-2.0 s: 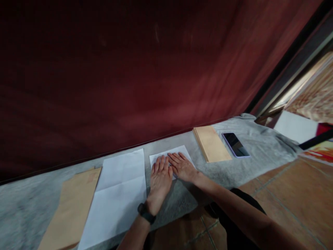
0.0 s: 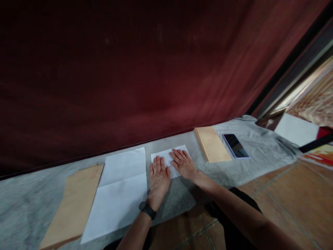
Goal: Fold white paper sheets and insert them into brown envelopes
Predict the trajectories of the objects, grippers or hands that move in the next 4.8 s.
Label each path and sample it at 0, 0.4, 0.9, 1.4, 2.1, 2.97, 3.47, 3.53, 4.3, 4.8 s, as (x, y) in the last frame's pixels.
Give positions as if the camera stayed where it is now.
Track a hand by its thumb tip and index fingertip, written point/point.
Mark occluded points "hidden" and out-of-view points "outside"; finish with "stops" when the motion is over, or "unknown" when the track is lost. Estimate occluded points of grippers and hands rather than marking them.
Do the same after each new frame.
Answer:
folded white paper sheet: (171, 162) (171, 162) (171, 163) (172, 163) (172, 163) (173, 153) (171, 149) (170, 148) (169, 147) (176, 171)
left hand: (167, 169)/(163, 159) (170, 169)/(167, 158) (172, 164)/(170, 154) (167, 161)/(166, 153) (178, 165)/(174, 155) (165, 157)/(156, 147) (158, 154)/(155, 155) (156, 153)/(154, 155) (164, 164)/(169, 161) (157, 157)/(153, 149)
right hand: (173, 163)/(170, 154) (176, 162)/(174, 152) (177, 161)/(175, 153) (172, 176)/(170, 165) (187, 157)/(185, 152) (186, 147)/(188, 148) (186, 143)/(187, 145) (186, 143)/(187, 144) (184, 141)/(175, 149) (183, 164)/(179, 161)

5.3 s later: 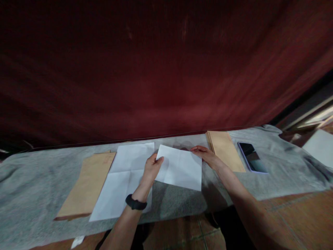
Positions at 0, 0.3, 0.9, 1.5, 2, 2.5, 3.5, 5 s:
left hand: (165, 158)/(164, 159) (165, 157)/(162, 159) (163, 164)/(161, 153) (183, 169)/(182, 156) (182, 167)/(176, 156) (178, 167)/(171, 156) (178, 167)/(171, 155) (177, 164)/(171, 153)
right hand: (193, 153)/(193, 152) (193, 157)/(191, 154) (186, 157)/(185, 149) (182, 166)/(178, 156) (185, 162)/(182, 153) (183, 165)/(180, 155) (197, 158)/(197, 158) (184, 163)/(183, 154)

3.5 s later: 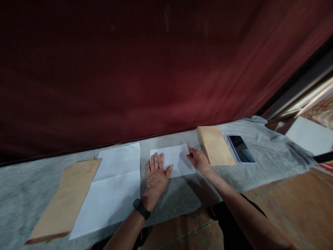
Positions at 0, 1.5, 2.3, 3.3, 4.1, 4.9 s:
left hand: (169, 167)/(162, 155) (168, 164)/(162, 153) (178, 176)/(173, 159) (180, 177)/(176, 162) (185, 174)/(175, 159) unknown
right hand: (189, 155)/(188, 155) (176, 162)/(174, 153) (190, 154)/(191, 151) (190, 158)/(190, 160) (189, 147)/(183, 155) (178, 150)/(172, 159)

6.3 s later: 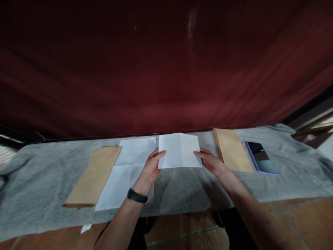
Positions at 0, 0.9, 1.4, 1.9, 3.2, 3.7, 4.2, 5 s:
folded white paper sheet: (180, 151) (187, 156) (191, 170) (180, 157) (184, 160) (184, 161) (181, 160) (181, 155)
left hand: (167, 152)/(164, 149) (197, 172)/(196, 162) (179, 156)/(174, 148) (164, 157)/(162, 158) (189, 170)/(183, 157) (177, 164)/(175, 153) (170, 165)/(166, 153) (168, 157)/(165, 155)

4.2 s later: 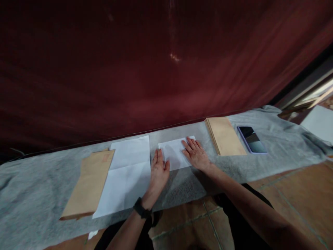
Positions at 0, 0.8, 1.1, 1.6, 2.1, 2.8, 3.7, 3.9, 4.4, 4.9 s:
folded white paper sheet: (178, 153) (177, 149) (190, 135) (174, 150) (174, 152) (175, 153) (172, 155) (171, 163) (173, 164) (175, 159)
left hand: (167, 161)/(161, 150) (164, 153)/(161, 151) (161, 148)/(162, 147) (165, 155)/(159, 145) (172, 157)/(168, 145) (174, 153)/(167, 144) (155, 140)/(156, 136) (161, 142)/(161, 137) (180, 157)/(179, 147) (170, 176)/(174, 161)
right hand: (184, 152)/(183, 142) (171, 165)/(169, 148) (191, 139)/(185, 135) (193, 144)/(192, 142) (194, 155)/(195, 157) (195, 155)/(197, 158) (186, 175)/(179, 176) (185, 178)/(180, 179) (189, 181)/(183, 181) (193, 167)/(190, 168)

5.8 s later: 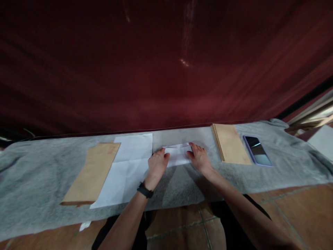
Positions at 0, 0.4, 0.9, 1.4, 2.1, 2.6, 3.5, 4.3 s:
left hand: (167, 154)/(165, 154) (166, 153)/(163, 145) (166, 152)/(163, 145) (166, 151)/(163, 145) (182, 159)/(177, 148) (182, 160)/(173, 148) (190, 158)/(192, 151) (177, 163)/(173, 152)
right hand: (189, 153)/(188, 145) (188, 150)/(189, 142) (180, 157)/(179, 147) (179, 159)/(179, 148) (185, 156)/(182, 146) (191, 155)/(189, 145) (184, 173)/(185, 160) (186, 171)/(184, 159)

